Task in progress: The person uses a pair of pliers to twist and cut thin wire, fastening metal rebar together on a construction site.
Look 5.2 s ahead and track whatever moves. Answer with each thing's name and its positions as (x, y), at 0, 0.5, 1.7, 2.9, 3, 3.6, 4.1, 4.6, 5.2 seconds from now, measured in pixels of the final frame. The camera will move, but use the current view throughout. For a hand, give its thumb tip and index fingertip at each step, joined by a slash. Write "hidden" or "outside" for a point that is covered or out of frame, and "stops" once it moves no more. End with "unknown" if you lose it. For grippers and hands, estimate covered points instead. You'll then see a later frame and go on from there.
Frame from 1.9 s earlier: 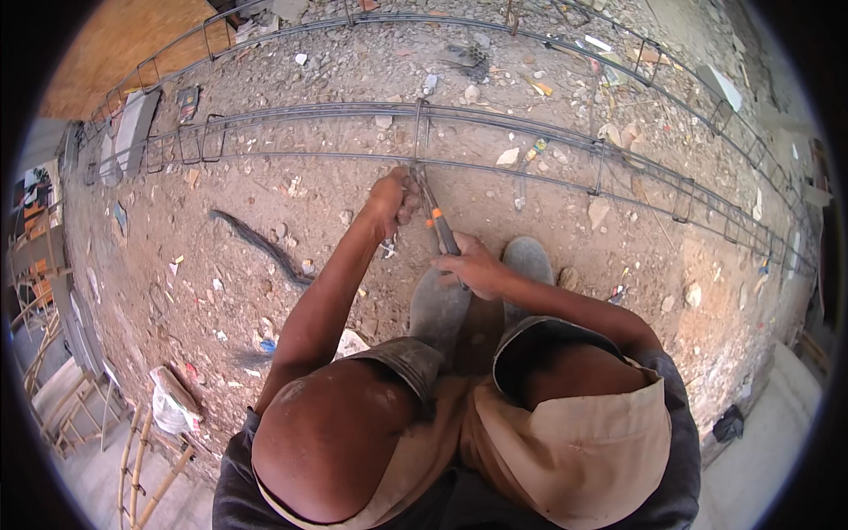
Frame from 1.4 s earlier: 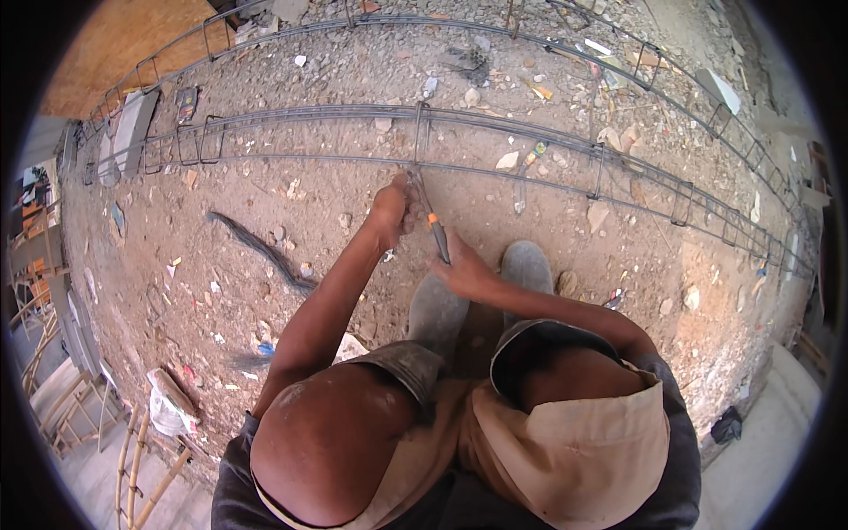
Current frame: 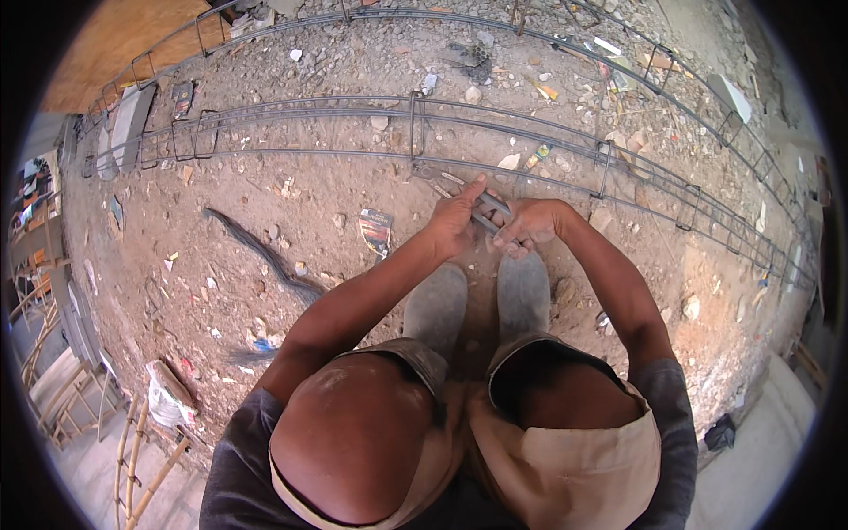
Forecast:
pliers with orange and black handles: (470, 203) (452, 217) (436, 226) (449, 218) (446, 218) (435, 222) (435, 227) (433, 227) (425, 235)
left hand: (482, 178)/(489, 195) (466, 184)/(472, 206) (431, 106)/(425, 97) (428, 122)/(397, 93) (395, 157)/(374, 153) (447, 200)/(447, 206) (447, 198)/(449, 212) (432, 195)/(444, 210) (434, 211)/(447, 210)
right hand: (494, 243)/(487, 241) (468, 266)/(486, 244) (440, 291)/(469, 261) (465, 270)/(487, 245) (458, 275)/(482, 250) (427, 290)/(439, 281) (428, 272)/(426, 269) (426, 278)/(423, 270) (422, 281)/(421, 274)

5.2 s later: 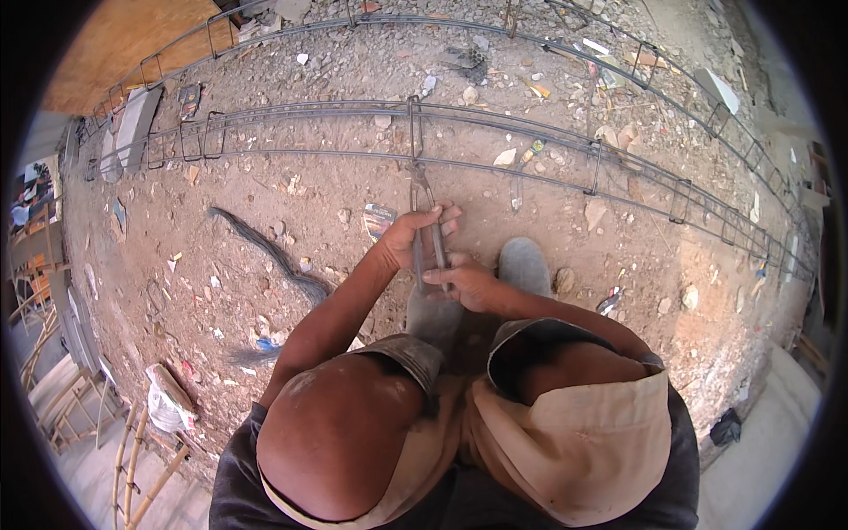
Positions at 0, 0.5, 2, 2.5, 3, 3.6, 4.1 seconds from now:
pliers with orange and black handles: (428, 228) (438, 216) (498, 264) (487, 262) stops
bundle of thin tie wire: (274, 252) (274, 252) (274, 252) (274, 252) (274, 252) (274, 252) (297, 286)
left hand: (437, 204)/(448, 204) (444, 187)/(454, 204) outside (412, 96)/(403, 96) (426, 103)/(414, 96) (309, 155)/(300, 164) (299, 279)/(297, 290)
right hand: (426, 271)/(424, 267) (434, 266)/(449, 241) (539, 309)/(534, 298) (575, 213)/(587, 198) (593, 187)/(598, 190) (560, 236)/(558, 218) (506, 248)/(499, 239)

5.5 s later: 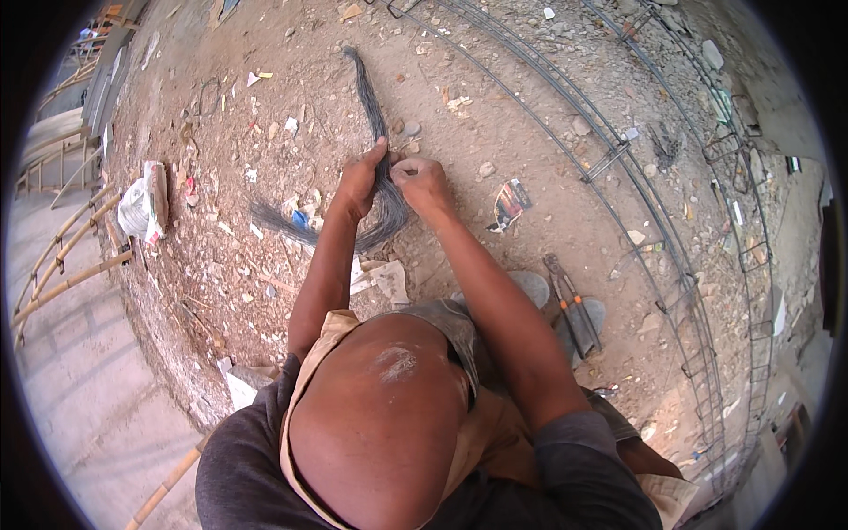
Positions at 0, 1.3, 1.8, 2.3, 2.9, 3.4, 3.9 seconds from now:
bundle of thin tie wire: (386, 179) (183, 389) (183, 389) (183, 389) (183, 389) hidden hidden
left hand: (383, 139)/(398, 155) (650, 130)/(639, 180) unknown

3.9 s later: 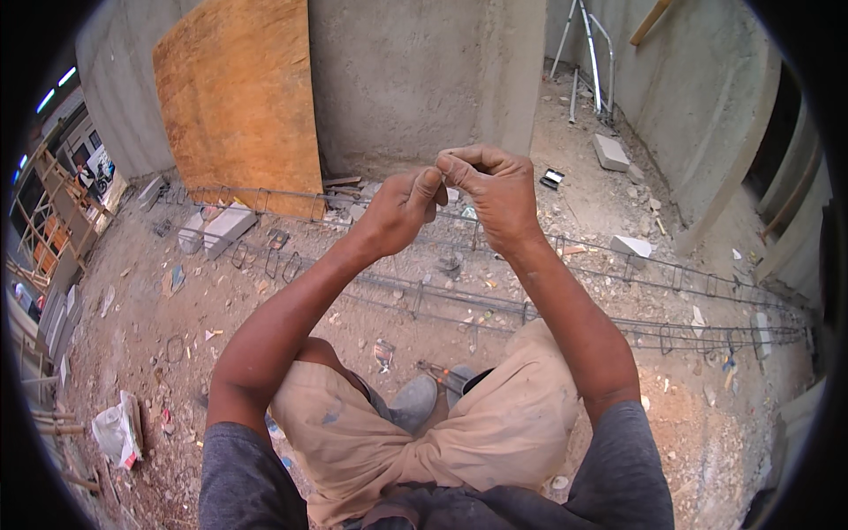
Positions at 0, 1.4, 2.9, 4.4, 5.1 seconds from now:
single strand of thin tie wire: (440, 179) (562, 235) (285, 220) hidden hidden
left hand: (438, 170)/(437, 204) (472, 273)/(480, 277) (164, 123)/(169, 127) (197, 115)/(197, 132) (422, 48)/(431, 57)
right hand: (445, 159)/(443, 161) (727, 103)/(723, 104) (417, 287)/(405, 272) (454, 257)/(455, 262) (450, 111)/(433, 101)

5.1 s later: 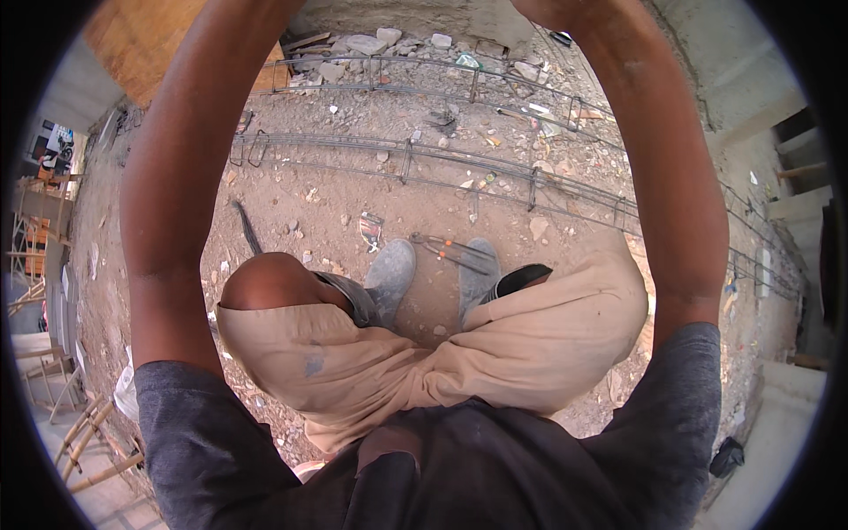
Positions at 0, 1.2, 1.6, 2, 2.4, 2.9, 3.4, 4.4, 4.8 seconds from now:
single strand of thin tie wire: hidden (417, 167) (412, 159) (411, 157) (411, 151) (416, 140) (421, 154) (410, 145) (408, 139)
right hand: outside (430, 170)/(429, 174) (412, 170)/(414, 177) (406, 167)/(404, 170) (406, 163)/(404, 166) (427, 139)/(431, 138) (423, 157)/(440, 152) (417, 159)/(419, 161) (416, 123)/(417, 124)

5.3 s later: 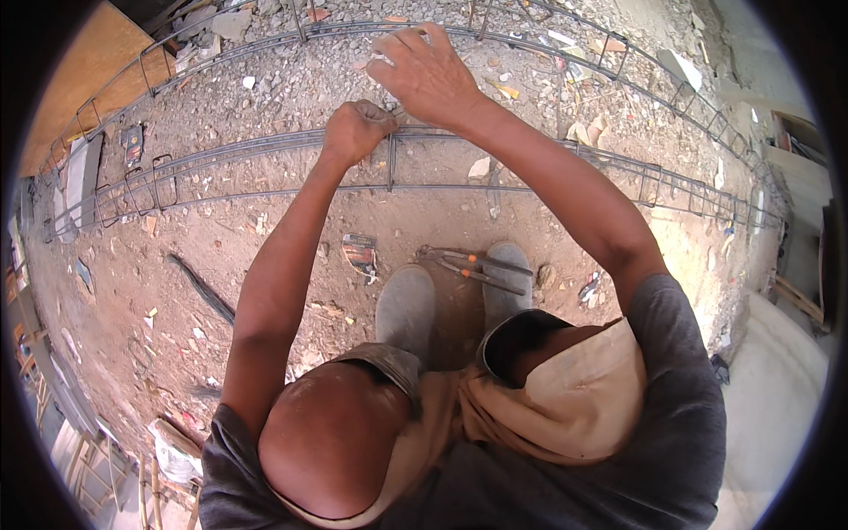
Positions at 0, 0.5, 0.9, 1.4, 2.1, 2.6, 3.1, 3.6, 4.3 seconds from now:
pliers with orange and black handles: (470, 265) (469, 263) (471, 224) (480, 96) (454, 83) (444, 81) (442, 82) (448, 105) (459, 126)
left hand: (393, 123)/(383, 124) (402, 116)/(380, 124) (402, 136)/(387, 114) (401, 135)/(390, 118) (402, 136)/(391, 109) (402, 136)/(389, 112) (399, 135)/(386, 120) (397, 140)/(385, 120) (477, 123)/(471, 91)
right hand: (382, 97)/(391, 73) (505, 285)/(500, 257) (516, 247)/(501, 228) (525, 87)/(515, 84) (503, 66)/(475, 60) (491, 64)/(463, 55) (488, 59)/(468, 49) (509, 121)/(508, 104) (501, 146)/(500, 127)

